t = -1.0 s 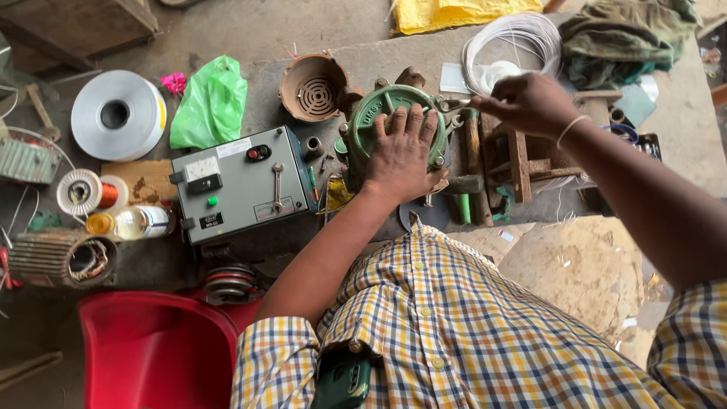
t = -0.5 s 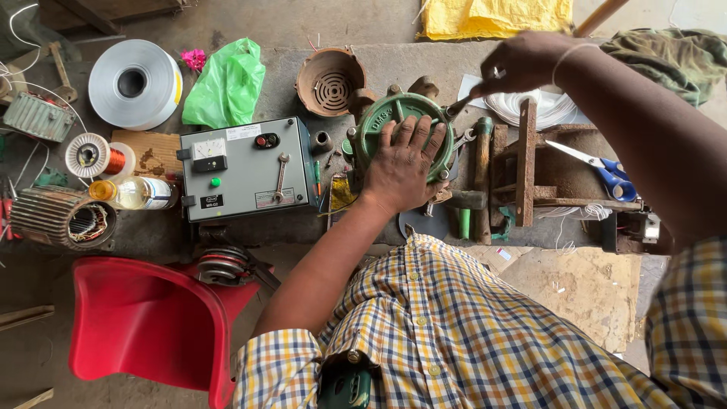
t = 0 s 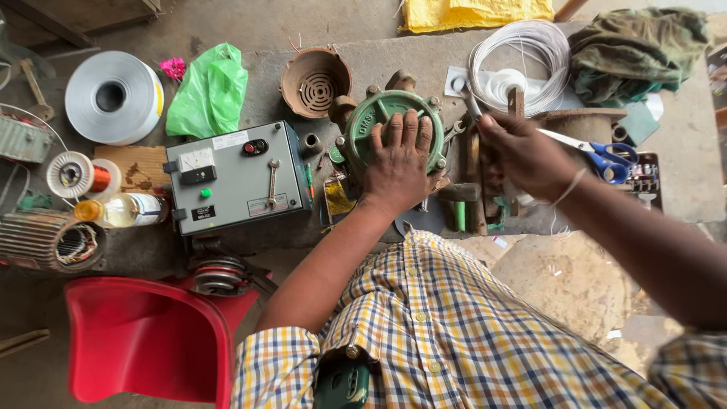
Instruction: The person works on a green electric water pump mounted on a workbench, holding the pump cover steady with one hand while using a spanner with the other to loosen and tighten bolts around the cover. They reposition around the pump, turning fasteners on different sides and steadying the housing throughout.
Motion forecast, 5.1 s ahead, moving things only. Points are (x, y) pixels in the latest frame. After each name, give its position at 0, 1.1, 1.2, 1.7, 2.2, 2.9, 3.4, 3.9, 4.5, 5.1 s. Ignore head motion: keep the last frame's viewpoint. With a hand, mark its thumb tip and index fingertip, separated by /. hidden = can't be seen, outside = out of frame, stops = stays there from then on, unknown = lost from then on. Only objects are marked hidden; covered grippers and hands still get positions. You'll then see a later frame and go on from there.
metal ring spanner: (492, 139) (490, 118) (499, 110) (492, 50) (487, 141) (513, 85) (510, 176) (534, 151) (498, 144) (433, 221)
green electric water pump: (391, 139) (398, 138) (399, 138) (400, 139) (401, 139) (399, 137) (408, 136) stops
left hand: (441, 170)/(424, 116) (444, 173)/(433, 116) (444, 173)/(433, 116) (448, 175)/(436, 118) (449, 170)/(435, 115) (450, 156)/(429, 108) (447, 174)/(444, 122) (457, 161)/(442, 112) (434, 193)/(437, 148) (454, 166)/(446, 113)
right hand: (484, 123)/(474, 141) (467, 91)/(460, 105) (468, 89)/(467, 103) (446, 107)/(465, 91) (457, 106)/(457, 121) (461, 144)/(470, 132) (457, 168)/(469, 179) (479, 145)/(488, 146) (442, 184)/(457, 156) (460, 171)/(448, 184)

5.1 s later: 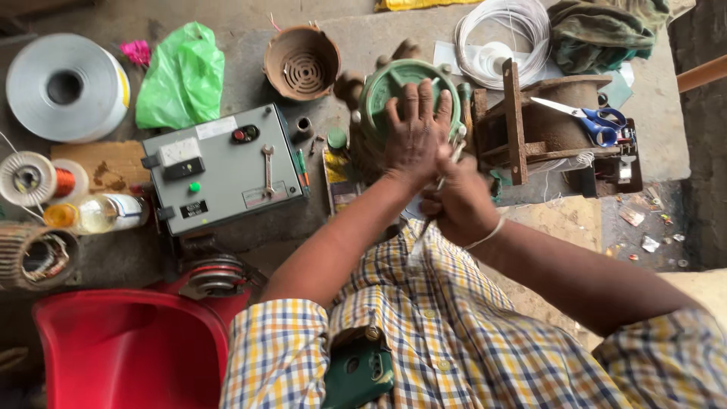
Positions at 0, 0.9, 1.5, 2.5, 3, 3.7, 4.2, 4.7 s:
metal ring spanner: (437, 198) (498, 123) (501, 165) (514, 134) (493, 188) (512, 208) (540, 179) (514, 48)
left hand: (451, 142)/(443, 87) (431, 160)/(446, 95) (435, 164)/(448, 102) (439, 162)/(449, 99) (447, 164)/(452, 101) (419, 170)/(445, 120) (431, 179)/(435, 107) (428, 173)/(435, 121)
right hand: (462, 145)/(450, 160) (442, 153)/(461, 129) (452, 156)/(473, 158) (453, 149)/(470, 149) (457, 155)/(459, 179) (549, 151)/(520, 177) (514, 150)/(508, 162) (454, 81)/(468, 79)

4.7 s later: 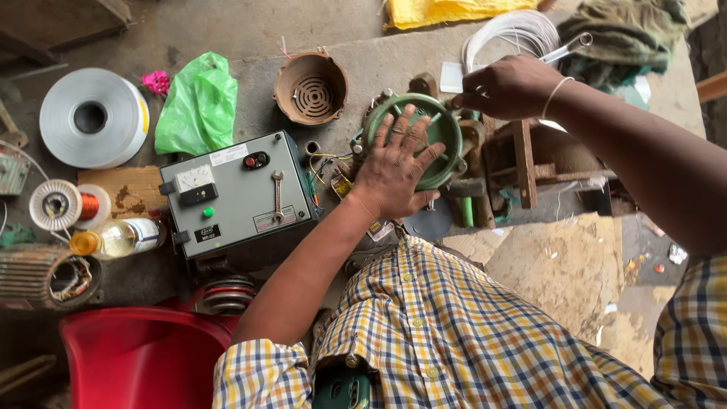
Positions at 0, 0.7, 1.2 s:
metal ring spanner: (520, 70) (519, 80) (529, 101)
left hand: (435, 196)/(441, 145) (463, 188)/(457, 123) (467, 191)/(460, 134)
right hand: (460, 104)/(474, 101) (469, 100)/(473, 102) (500, 115)/(526, 119)

